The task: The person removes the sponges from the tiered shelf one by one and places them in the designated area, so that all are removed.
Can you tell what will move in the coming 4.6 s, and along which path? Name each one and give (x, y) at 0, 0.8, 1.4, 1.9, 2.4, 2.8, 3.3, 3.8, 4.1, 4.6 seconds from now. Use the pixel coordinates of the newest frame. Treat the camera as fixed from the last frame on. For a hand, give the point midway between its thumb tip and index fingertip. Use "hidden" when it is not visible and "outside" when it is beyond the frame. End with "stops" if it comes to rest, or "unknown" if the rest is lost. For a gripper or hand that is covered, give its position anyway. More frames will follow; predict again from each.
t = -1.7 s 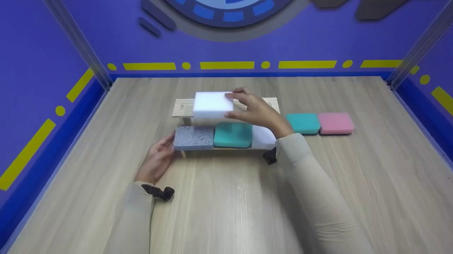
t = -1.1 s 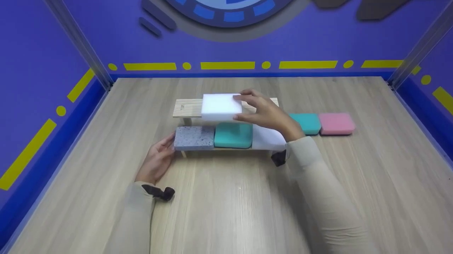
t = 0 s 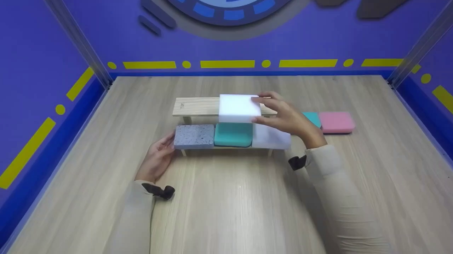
white sponge: (239, 108) (257, 111) (270, 112) (278, 113) (286, 116) (293, 119) (300, 120) (304, 122) (307, 125) (313, 126)
right hand: (255, 113) (273, 118) (285, 120) (294, 121) (302, 124) (309, 126) (315, 129) (321, 132) (325, 133) (331, 133)

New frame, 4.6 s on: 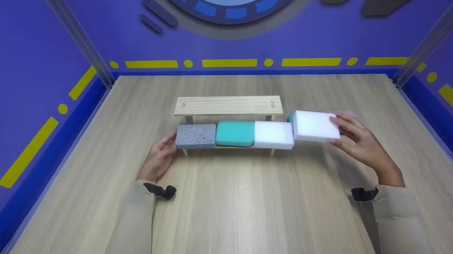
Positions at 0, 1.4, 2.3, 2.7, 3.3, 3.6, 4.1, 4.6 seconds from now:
white sponge: (316, 126) (314, 138) (313, 142) stops
right hand: (334, 133) (329, 144) (327, 147) (327, 146) (328, 146) (328, 146) (329, 143) (330, 134)

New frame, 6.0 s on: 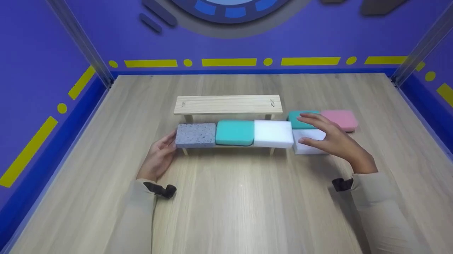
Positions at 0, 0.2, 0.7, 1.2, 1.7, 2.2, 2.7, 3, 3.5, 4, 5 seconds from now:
white sponge: (273, 133) (273, 133) (273, 133) (273, 133) (273, 134) (273, 133) (273, 133) (274, 134) (278, 134) (282, 134) (297, 133)
right hand: (301, 133) (298, 134) (290, 136) (282, 137) (277, 137) (276, 139) (276, 138) (278, 138) (283, 138) (287, 138) (301, 138)

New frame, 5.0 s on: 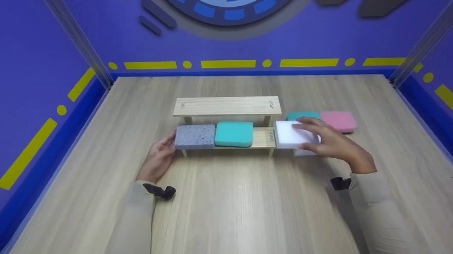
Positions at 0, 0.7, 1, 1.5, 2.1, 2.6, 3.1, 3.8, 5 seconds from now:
white sponge: (296, 134) (310, 133) (318, 132) (329, 133) (339, 136) (347, 136) (350, 138) (348, 141) (348, 142)
right hand: (300, 139) (313, 138) (320, 137) (331, 139) (343, 140) (353, 140) (355, 141) (352, 143) (349, 147)

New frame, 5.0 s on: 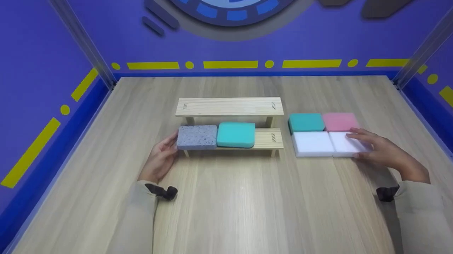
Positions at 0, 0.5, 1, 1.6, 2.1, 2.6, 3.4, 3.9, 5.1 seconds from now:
right hand: (352, 148) (352, 144) (348, 132) (330, 126) (311, 123) (294, 124) (279, 130) (263, 136) (247, 139)

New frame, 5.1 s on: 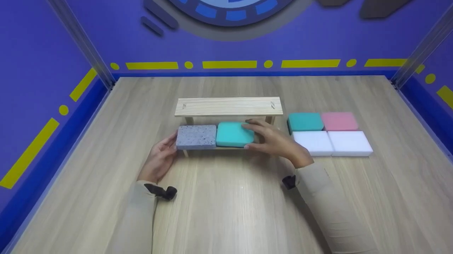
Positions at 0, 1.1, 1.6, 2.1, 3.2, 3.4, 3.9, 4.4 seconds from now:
teal sponge: (235, 134) (240, 136) (246, 139) (254, 140) (274, 145) (278, 146) (285, 149) (293, 151)
right hand: (246, 139) (251, 141) (258, 143) (266, 145) (286, 150) (289, 151) (296, 154) (305, 156)

